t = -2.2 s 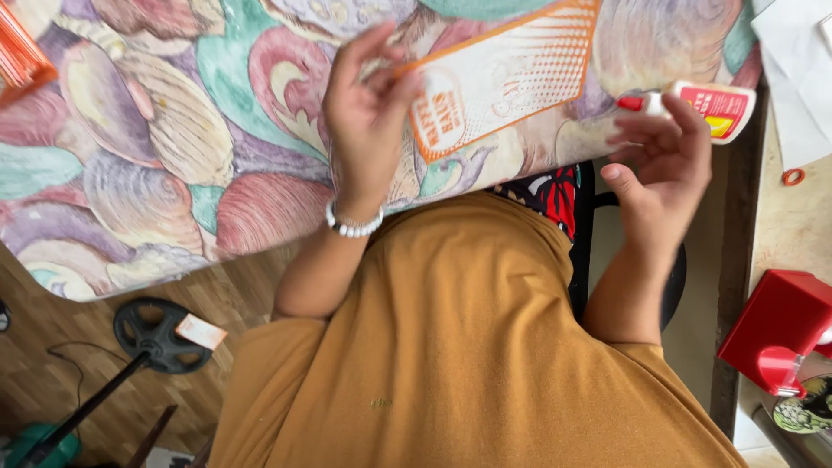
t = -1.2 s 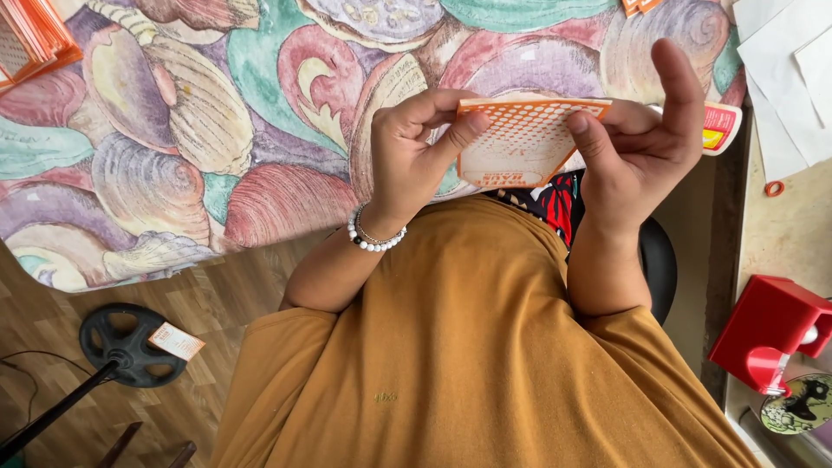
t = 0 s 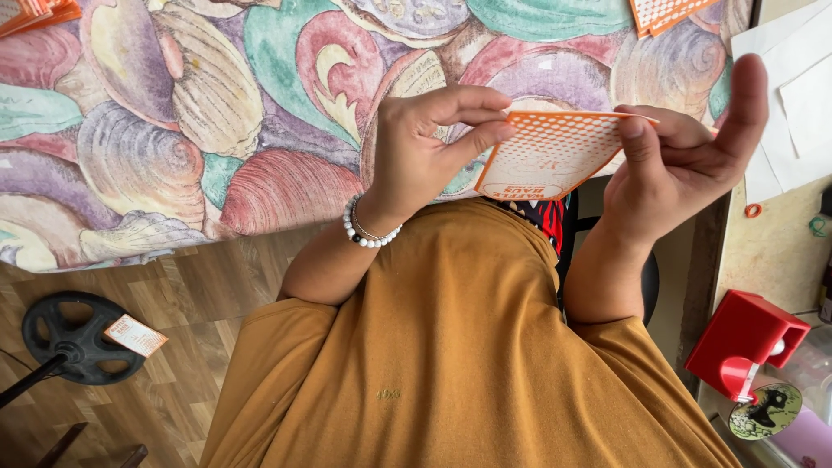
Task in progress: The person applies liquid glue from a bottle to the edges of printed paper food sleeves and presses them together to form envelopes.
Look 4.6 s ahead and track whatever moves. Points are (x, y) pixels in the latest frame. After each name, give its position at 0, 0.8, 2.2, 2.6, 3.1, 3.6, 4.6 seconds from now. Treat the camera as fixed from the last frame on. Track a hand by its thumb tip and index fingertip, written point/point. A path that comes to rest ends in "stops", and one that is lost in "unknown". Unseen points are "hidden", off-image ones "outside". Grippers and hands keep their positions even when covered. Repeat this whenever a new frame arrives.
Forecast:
orange and white paper sleeve: (553, 153) (532, 171) (586, 138) (587, 139) (582, 132) (536, 132) (513, 139)
left hand: (511, 130)/(504, 103) (496, 128)/(498, 122) (522, 99)/(515, 93) (523, 95)/(514, 96) (508, 94)/(504, 93) (492, 97)/(489, 99) (498, 120)/(484, 97)
right hand: (624, 113)/(748, 74) (587, 121)/(694, 60) (662, 121)/(796, 74) (666, 117)/(796, 70) (734, 74)/(831, 42) (578, 76)/(584, 81) (525, 104)/(538, 107)

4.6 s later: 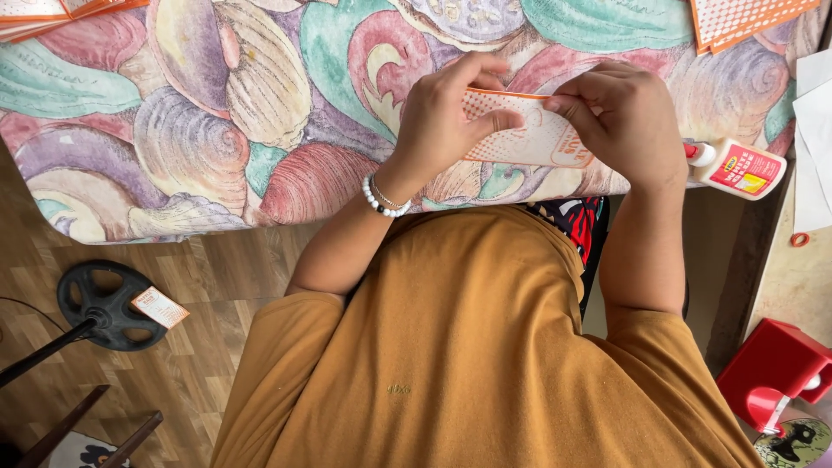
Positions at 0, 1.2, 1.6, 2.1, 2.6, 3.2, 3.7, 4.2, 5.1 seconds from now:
orange and white paper sleeve: (533, 130) (531, 149) (528, 146) (543, 140) (552, 140) (535, 140) (535, 140) (544, 144) (643, 42)
left hand: (518, 109)/(506, 85) (519, 102)/(504, 109) (407, 65)/(392, 96) (504, 128)/(506, 106) (412, 93)/(481, 4) (513, 184)/(513, 105) (516, 180)/(517, 103) (517, 180)/(518, 108) outside
right hand: (548, 95)/(561, 100) (551, 110)/(554, 108) (550, 109)/(559, 114) (606, 109)/(616, 115) (462, 218)/(457, 194) (535, 160)/(541, 106) (535, 151)/(543, 97) (598, 138)/(621, 94) unknown

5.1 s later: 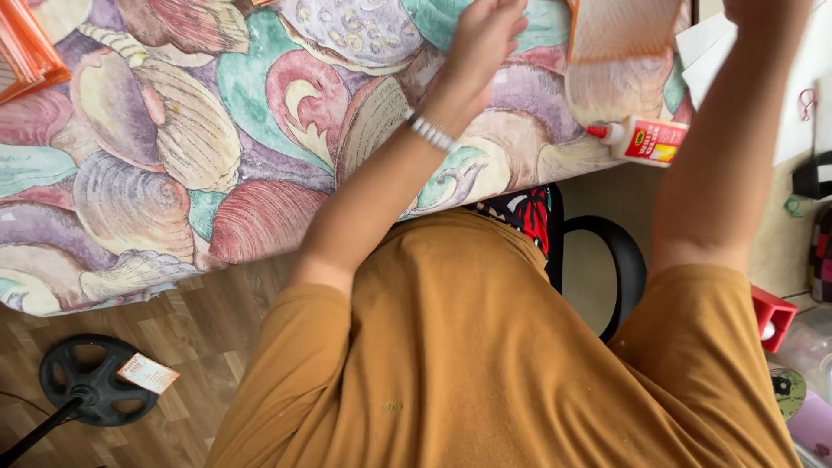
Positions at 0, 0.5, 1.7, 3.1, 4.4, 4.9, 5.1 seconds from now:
orange and white paper sleeve: (552, 59) (590, 4) outside outside stops
left hand: (520, 5)/outside outside outside outside outside outside unknown

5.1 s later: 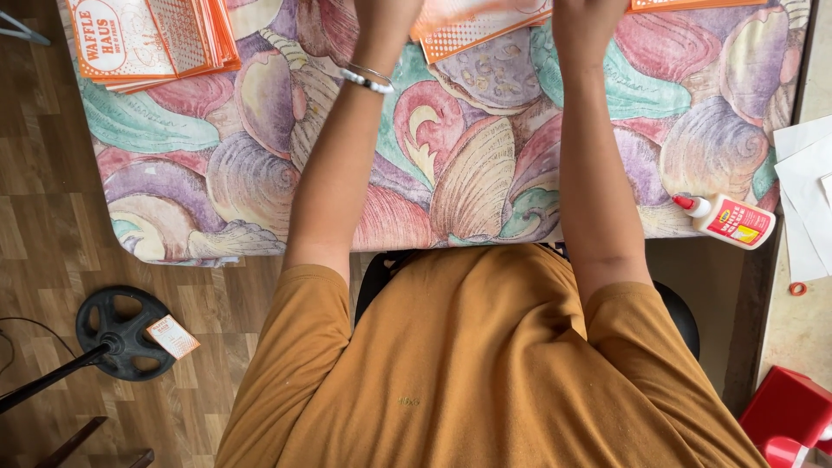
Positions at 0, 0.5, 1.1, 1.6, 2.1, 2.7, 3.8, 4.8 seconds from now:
stack of Waffle Haus sleeves: (456, 39) (415, 56) (563, 144) (549, 150) (556, 152) (597, 153) (624, 153) (681, 136)
Waffle Haus paper sleeve: hidden hidden hidden (399, 158) (394, 152) (356, 179) (355, 166) (355, 166)
Waffle Haus paper sleeve: hidden hidden hidden (412, 165) (439, 170) (450, 178) (428, 163) (448, 160)
Waffle Haus paper sleeve: hidden hidden hidden hidden hidden hidden (509, 156) (480, 147)

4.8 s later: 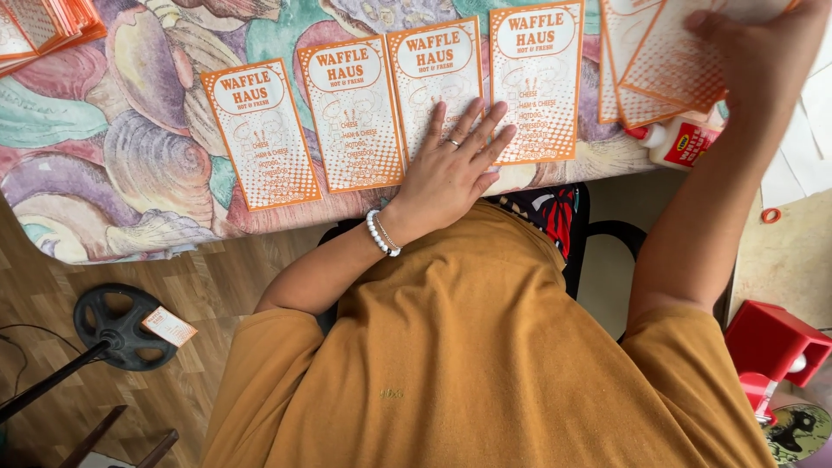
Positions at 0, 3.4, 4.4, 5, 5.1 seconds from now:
white glue bottle with red tip: (684, 143) (725, 151) (783, 92) (713, 76) (709, 73)
stack of Waffle Haus sleeves: (670, 52) outside stops
Waffle Haus paper sleeve: (438, 94) (510, 77) stops
Waffle Haus paper sleeve: (536, 82) (625, 52) stops
Waffle Haus paper sleeve: hidden (694, 38) (666, 28) (636, 52) (631, 54)
left hand: (501, 175)/(517, 127) (610, 7)/outside (659, 84)/(634, 79) (545, 94)/(543, 19) (555, 115)/(557, 40)
right hand: (684, 20)/outside (691, 159)/(760, 123) (780, 115)/(732, 77) (688, 85)/(687, 79) (687, 85)/(687, 86)

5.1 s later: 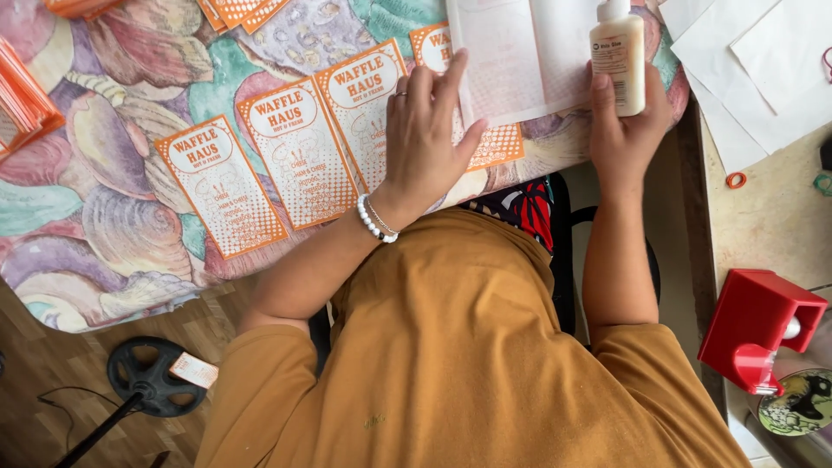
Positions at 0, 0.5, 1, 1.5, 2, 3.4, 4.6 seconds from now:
white glue bottle with red tip: (618, 60) (657, 57) (624, 71) (660, 98) (694, 123) (640, 123) (695, 114)
Waffle Haus paper sleeve: (530, 57) (553, 48) (550, 48) (585, 47) (594, 62) (572, 71) (564, 84)
left hand: (486, 122)/(462, 55) (540, 105)/(576, 90) (532, 118)/(566, 108) (542, 97)/(598, 93) (529, 119)/(527, 82) (533, 121)/(526, 87) (523, 119)/(519, 98)
right hand: (601, 74)/(607, 73) (643, 71)/(659, 61) (614, 81)/(640, 72) outside (685, 131)/(681, 133) (612, 124)/(667, 127) (669, 102)/(721, 92)

